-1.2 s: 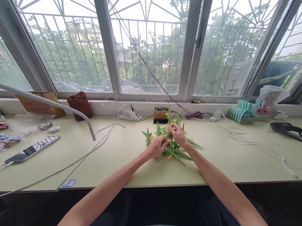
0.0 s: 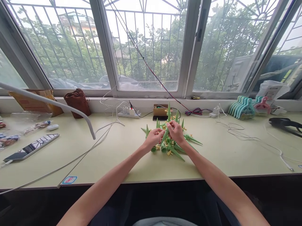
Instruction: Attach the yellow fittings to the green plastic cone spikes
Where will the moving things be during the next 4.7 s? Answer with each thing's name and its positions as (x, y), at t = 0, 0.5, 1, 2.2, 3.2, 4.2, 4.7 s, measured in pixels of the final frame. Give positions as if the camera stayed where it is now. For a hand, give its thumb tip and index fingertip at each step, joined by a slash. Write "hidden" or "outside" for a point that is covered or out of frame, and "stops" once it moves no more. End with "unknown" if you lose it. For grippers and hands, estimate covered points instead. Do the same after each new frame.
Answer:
green plastic cone spike: (165, 136) (166, 135) (168, 137) (167, 137) (162, 127) (162, 127) (162, 129)
right hand: (168, 123)/(169, 127) (169, 122)/(168, 124) (170, 128)/(169, 130) (167, 129)/(166, 130) (168, 128)/(168, 131) (167, 127)/(168, 132) (167, 128)/(169, 135)

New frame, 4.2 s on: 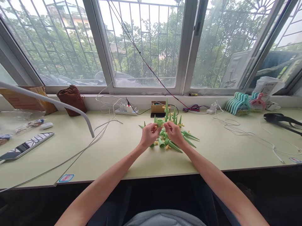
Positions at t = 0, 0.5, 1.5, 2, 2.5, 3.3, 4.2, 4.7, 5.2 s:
green plastic cone spike: (159, 124) (160, 126) (158, 128) (160, 131) (158, 122) (159, 125) (164, 133) (161, 126) (162, 124)
left hand: (162, 128)/(160, 129) (163, 129)/(161, 133) (159, 121)/(160, 129) (161, 124)/(161, 130) (163, 128)/(159, 132) (159, 121)/(159, 131) (164, 128)/(160, 130) (165, 129)/(160, 127) (158, 121)/(161, 130)

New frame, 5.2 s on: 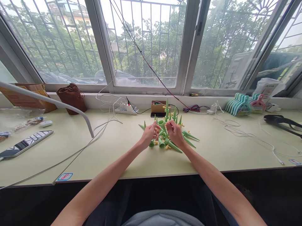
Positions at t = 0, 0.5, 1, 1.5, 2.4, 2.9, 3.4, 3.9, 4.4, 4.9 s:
green plastic cone spike: (161, 124) (161, 126) (162, 130) (159, 123) (162, 127) (164, 132) (161, 127) (161, 125) (162, 126) (163, 130)
left hand: (158, 121)/(160, 129) (161, 122)/(163, 133) (162, 125)/(160, 130) (164, 130)/(160, 130) (161, 123)/(161, 132) (163, 126)/(161, 133) (165, 131)/(161, 129) (166, 129)/(159, 133) (161, 122)/(163, 135) (162, 126)/(162, 132)

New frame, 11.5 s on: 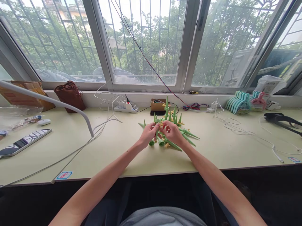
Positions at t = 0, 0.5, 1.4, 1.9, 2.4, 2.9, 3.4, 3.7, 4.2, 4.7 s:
right hand: (160, 129)/(161, 128) (160, 128)/(160, 130) (164, 124)/(162, 125) (165, 124)/(163, 125) (166, 123)/(164, 125) (166, 123)/(164, 125) (164, 124)/(163, 127) stops

